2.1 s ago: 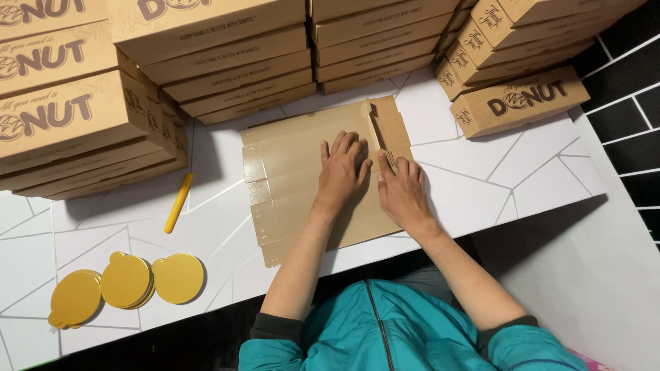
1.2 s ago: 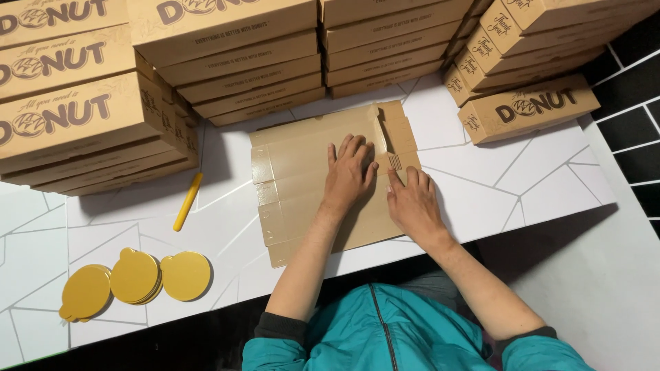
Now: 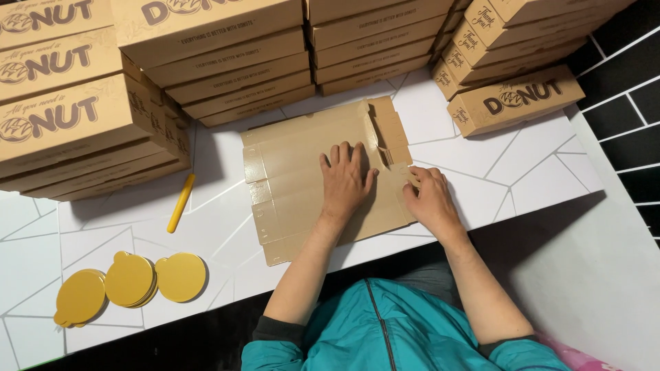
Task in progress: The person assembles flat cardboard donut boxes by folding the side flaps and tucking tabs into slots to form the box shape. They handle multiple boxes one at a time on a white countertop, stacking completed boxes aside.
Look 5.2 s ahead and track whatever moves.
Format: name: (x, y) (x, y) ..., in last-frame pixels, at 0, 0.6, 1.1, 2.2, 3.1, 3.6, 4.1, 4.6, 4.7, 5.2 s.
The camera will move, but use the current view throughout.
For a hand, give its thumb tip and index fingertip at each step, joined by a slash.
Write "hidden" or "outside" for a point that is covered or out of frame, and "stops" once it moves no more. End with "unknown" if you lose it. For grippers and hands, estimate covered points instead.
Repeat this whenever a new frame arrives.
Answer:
left hand: (375, 172)/(360, 146) (375, 169)/(359, 146) (377, 178)/(361, 146) (378, 175)/(361, 145) (379, 174)/(361, 144) (379, 174)/(363, 143) (378, 171)/(362, 142) (380, 180)/(361, 142) (389, 187)/(360, 144) (395, 182)/(359, 144)
right hand: (408, 183)/(413, 171) (397, 185)/(397, 170) (386, 192)/(387, 171) (390, 214)/(395, 199) (378, 195)/(387, 171) (378, 213)/(390, 193) (383, 215)/(395, 192) (416, 215)/(428, 186) (417, 214)/(426, 187) (397, 223)/(396, 200)

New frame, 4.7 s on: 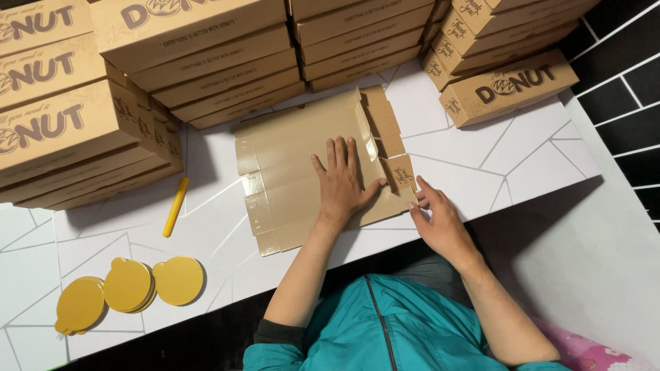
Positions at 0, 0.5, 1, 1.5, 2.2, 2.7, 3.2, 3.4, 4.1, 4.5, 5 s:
left hand: (383, 182)/(351, 140) (389, 177)/(351, 140) (386, 180)/(353, 142) (389, 192)/(353, 142) (388, 188)/(352, 141) (387, 187)/(351, 141) (387, 186)/(351, 141) (387, 185)/(351, 140) (385, 184)/(351, 141) (359, 172)/(352, 142) (331, 169)/(316, 128)
right hand: (412, 208)/(420, 180) (392, 217)/(390, 194) (378, 229)/(392, 199) (377, 227)/(394, 197) (377, 219)/(388, 195) (378, 216)/(388, 192) (379, 215)/(391, 191) (380, 224)/(393, 198) (385, 224)/(395, 206) (399, 200)/(412, 180) (338, 175)/(334, 155)

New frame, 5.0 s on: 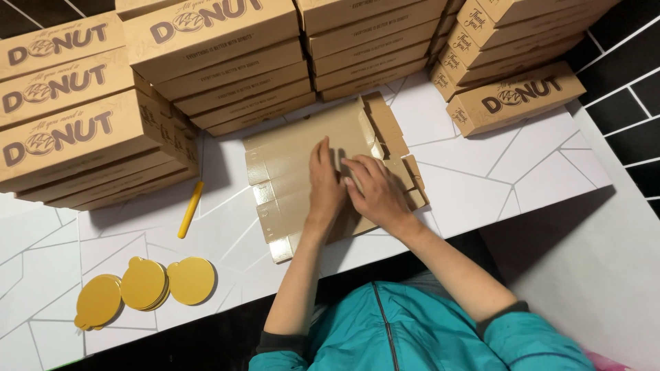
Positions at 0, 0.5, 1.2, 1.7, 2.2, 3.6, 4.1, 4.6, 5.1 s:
left hand: (339, 176)/(325, 136) (266, 152)/(241, 144) (268, 161)/(265, 138) (270, 166)/(263, 146) (273, 161)/(264, 140) (254, 167)/(241, 161) (282, 169)/(272, 151) (276, 170)/(265, 152) (274, 167)/(259, 148)
right hand: (346, 181)/(342, 162) (285, 155)/(282, 132) (285, 158)/(268, 135) (285, 159)/(268, 136) (286, 157)/(268, 135) (286, 157)/(272, 145) (292, 153)/(273, 131) (290, 153)/(275, 147) (288, 154)/(276, 149)

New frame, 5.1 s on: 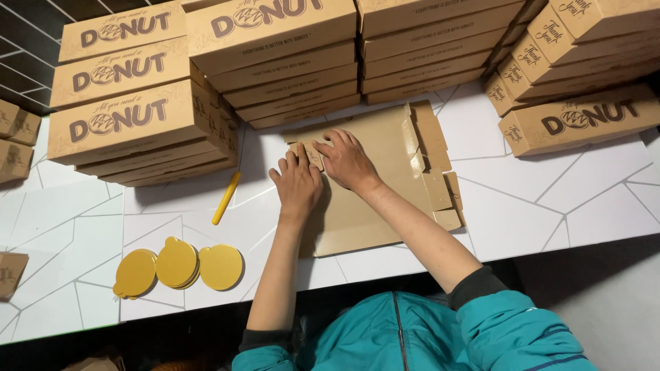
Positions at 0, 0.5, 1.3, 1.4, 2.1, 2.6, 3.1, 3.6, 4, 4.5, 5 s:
left hand: (311, 167)/(299, 146) (318, 188)/(306, 168) (310, 169)/(300, 149) (311, 166)/(301, 146) (284, 181)/(275, 176) (310, 199)/(284, 189) (328, 200)/(322, 185) (319, 214)/(311, 195) (315, 200)/(306, 178) (314, 200)/(306, 176) (317, 214)/(309, 194)
right hand: (327, 154)/(315, 148) (327, 156)/(315, 150) (328, 156)/(315, 149) (327, 155)/(316, 149) (329, 156)/(321, 151) (321, 177)/(317, 154) (329, 173)/(320, 156) (320, 178)/(321, 158) stops

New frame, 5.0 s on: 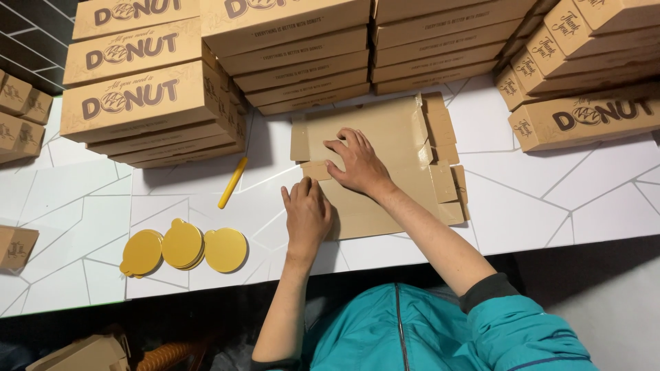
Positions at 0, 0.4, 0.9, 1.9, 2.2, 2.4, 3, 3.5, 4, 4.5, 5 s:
left hand: (323, 201)/(315, 181) (332, 178)/(307, 167) (302, 184)/(289, 176) (316, 199)/(291, 188) (330, 207)/(325, 193) (350, 211)/(330, 195) (331, 226)/(317, 209) (326, 203)/(313, 182) (333, 229)/(317, 208) (335, 223)/(323, 204) (328, 228)/(323, 217)
right hand: (328, 163)/(327, 145) (328, 161)/(326, 145) (330, 163)/(328, 145) (326, 165)/(326, 145) (334, 166)/(329, 162) (333, 188)/(330, 165) (330, 193)/(328, 174) stops

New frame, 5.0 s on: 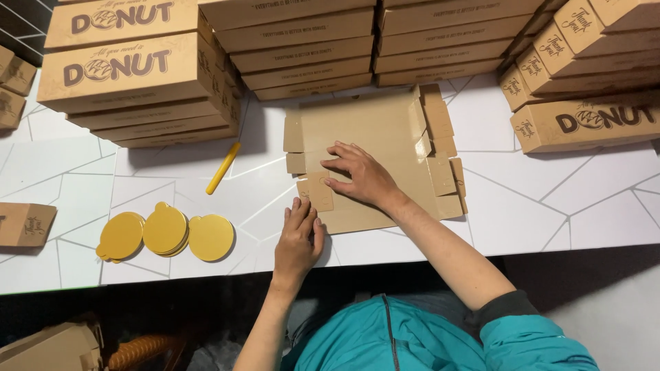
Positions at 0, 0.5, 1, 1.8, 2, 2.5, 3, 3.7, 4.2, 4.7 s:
left hand: (319, 220)/(314, 208) (314, 196)/(311, 181) (318, 206)/(300, 190) (313, 230)/(288, 224) (326, 230)/(310, 219) (332, 230)/(317, 213) (335, 247)/(311, 221) (330, 241)/(309, 216) (326, 242)/(314, 240) (307, 223)/(285, 208)
right hand: (324, 183)/(322, 164) (324, 181)/(322, 162) (331, 174)/(323, 162) (323, 204)/(326, 177) (332, 196)/(327, 178) (323, 212)/(324, 178) (324, 210)/(320, 179) (325, 212)/(320, 182) (324, 214)/(324, 182) (331, 189)/(326, 181)

